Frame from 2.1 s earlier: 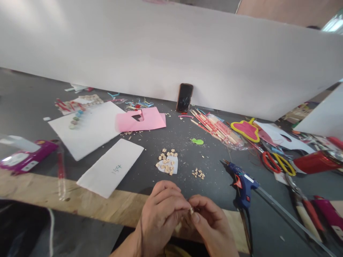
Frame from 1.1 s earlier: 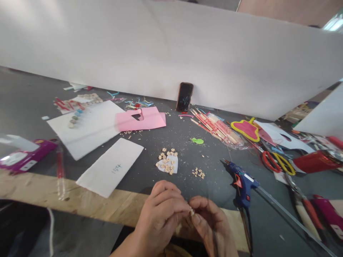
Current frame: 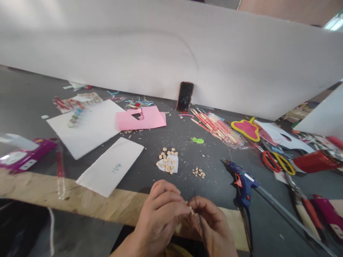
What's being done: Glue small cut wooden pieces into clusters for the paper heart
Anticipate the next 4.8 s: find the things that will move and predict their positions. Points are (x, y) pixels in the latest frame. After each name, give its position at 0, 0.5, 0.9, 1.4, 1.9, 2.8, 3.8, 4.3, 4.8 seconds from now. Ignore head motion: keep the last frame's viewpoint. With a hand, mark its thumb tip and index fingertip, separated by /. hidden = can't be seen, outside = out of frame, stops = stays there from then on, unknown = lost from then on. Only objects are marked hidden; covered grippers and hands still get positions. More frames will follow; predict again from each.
small cluster of wooden pieces: (191, 211) (191, 210) (191, 207) (186, 205) (180, 194) (173, 192) (174, 191) (172, 188) (194, 197)
tiny cut wooden piece: hidden hidden hidden hidden hidden (200, 171) (176, 195) hidden hidden
left hand: (186, 206)/(192, 212) (186, 205)/(191, 211) (185, 204)/(189, 209) (181, 200)/(187, 206) (176, 191)/(180, 197) (171, 187)/(176, 191) (169, 187)/(175, 190) (163, 187)/(174, 183) (188, 192)/(195, 199)
right hand: (192, 213)/(190, 209) (191, 213)/(189, 209) (192, 211)/(190, 207) (187, 208)/(184, 204) (197, 197)/(194, 190) (204, 174)/(200, 175) (189, 203)/(176, 198) (191, 199)/(180, 192) (194, 197)/(195, 191)

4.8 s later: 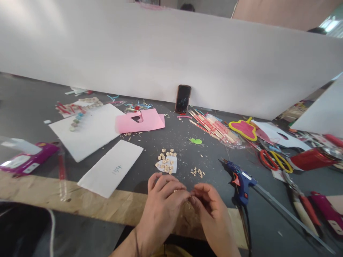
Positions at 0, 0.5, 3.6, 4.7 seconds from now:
blue hot glue gun: (239, 178) (239, 178) (231, 189) (239, 177)
small cluster of wooden pieces: (191, 194) (180, 194) (168, 187) (161, 185)
left hand: (185, 190)/(192, 196) (175, 187)/(181, 191) (168, 182)/(170, 184) (160, 184)/(162, 187)
right hand: (191, 195)/(193, 189) (243, 189)/(249, 188) (230, 193)/(228, 196) (178, 193)/(168, 192)

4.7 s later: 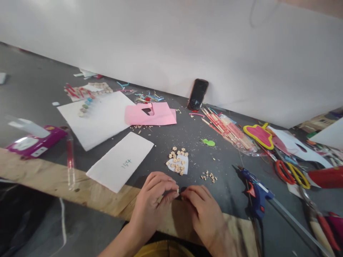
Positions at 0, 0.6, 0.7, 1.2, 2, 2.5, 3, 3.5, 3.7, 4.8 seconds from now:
small cluster of wooden pieces: (177, 191) (204, 207) (205, 208) (207, 208) (205, 207) (204, 208) (205, 211) (202, 210) (202, 210) (217, 206)
tiny cut wooden piece: (181, 193) (207, 209) (208, 210) (211, 210) hidden hidden hidden hidden hidden hidden
left hand: (175, 188)/(178, 192) (202, 202)/(205, 207) (204, 203)/(207, 208) (206, 205)/(211, 207) (207, 205)/(201, 195) (207, 205)/(199, 193) (205, 204)/(202, 192) (206, 208)/(199, 191) (206, 210)/(199, 191) (195, 198)/(193, 187)
right hand: (190, 198)/(180, 196) (203, 211)/(205, 206) (205, 212)/(206, 207) (211, 209)/(208, 207) (210, 211)/(211, 203) (210, 214)/(214, 201) (210, 213)/(206, 206) (209, 214)/(206, 206) (210, 213)/(206, 207) (224, 210)/(223, 205)

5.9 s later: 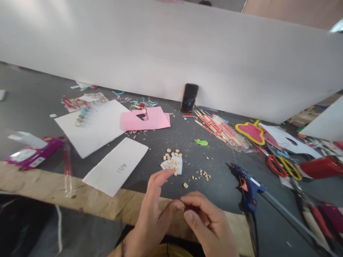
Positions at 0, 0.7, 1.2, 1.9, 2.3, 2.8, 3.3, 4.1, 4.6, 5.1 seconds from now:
blue hot glue gun: (248, 184) (248, 184) (248, 184) (248, 184) (248, 184) (248, 184) (248, 184) (248, 184) (265, 192) (269, 211)
left hand: (178, 196)/(171, 173) (174, 190)/(173, 172) (177, 197)/(186, 180) (153, 199)/(180, 181) (108, 216)/(147, 188) (116, 199)/(128, 176) (144, 202)/(146, 218) (186, 195)/(193, 185) (199, 188)/(204, 180) (215, 181)/(213, 180)
right hand: (189, 209)/(181, 204) (236, 201)/(229, 217) (208, 200)/(203, 201) (272, 234)/(262, 251) unknown

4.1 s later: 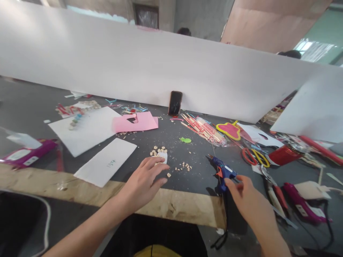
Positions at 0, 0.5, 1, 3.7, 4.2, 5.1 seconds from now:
blue hot glue gun: (222, 171) (233, 174) (235, 187) hidden (217, 165) (215, 166)
small cluster of wooden pieces: (169, 175) (169, 175) (169, 175) (169, 175) (169, 175) (178, 182)
tiny cut wooden piece: hidden hidden hidden (173, 170) (156, 173) (165, 183)
left hand: (165, 177)/(171, 169) (176, 172)/(181, 166) (193, 169)/(192, 169) (173, 168)/(172, 170) (156, 171)/(156, 174) (165, 181)/(166, 183)
right hand: (227, 179)/(234, 180) (234, 181)/(234, 179) (227, 194)/(222, 188) unknown

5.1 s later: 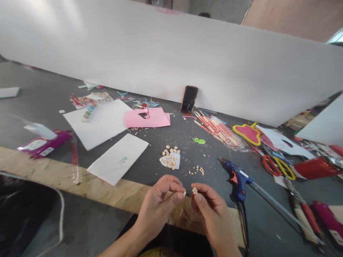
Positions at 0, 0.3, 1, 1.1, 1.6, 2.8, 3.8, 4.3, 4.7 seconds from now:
small cluster of wooden pieces: (195, 191) (198, 197) (201, 195) (201, 194) (199, 195) (201, 209) stops
tiny cut wooden piece: (184, 193) (191, 199) (193, 200) (193, 199) (193, 198) (196, 207) (197, 210) hidden hidden
left hand: (184, 192)/(185, 194) (191, 197)/(191, 200) (194, 199)/(193, 201) (193, 198)/(193, 200) (194, 196)/(192, 199) (197, 206)/(196, 207) (197, 208)/(197, 209) stops
right hand: (195, 193)/(191, 188) (197, 199)/(194, 191) (202, 198)/(201, 194) (203, 198)/(199, 195) (203, 200)/(199, 196) (205, 211)/(207, 205) (205, 213)/(205, 205) (204, 214)/(205, 207) (203, 213)/(200, 207)

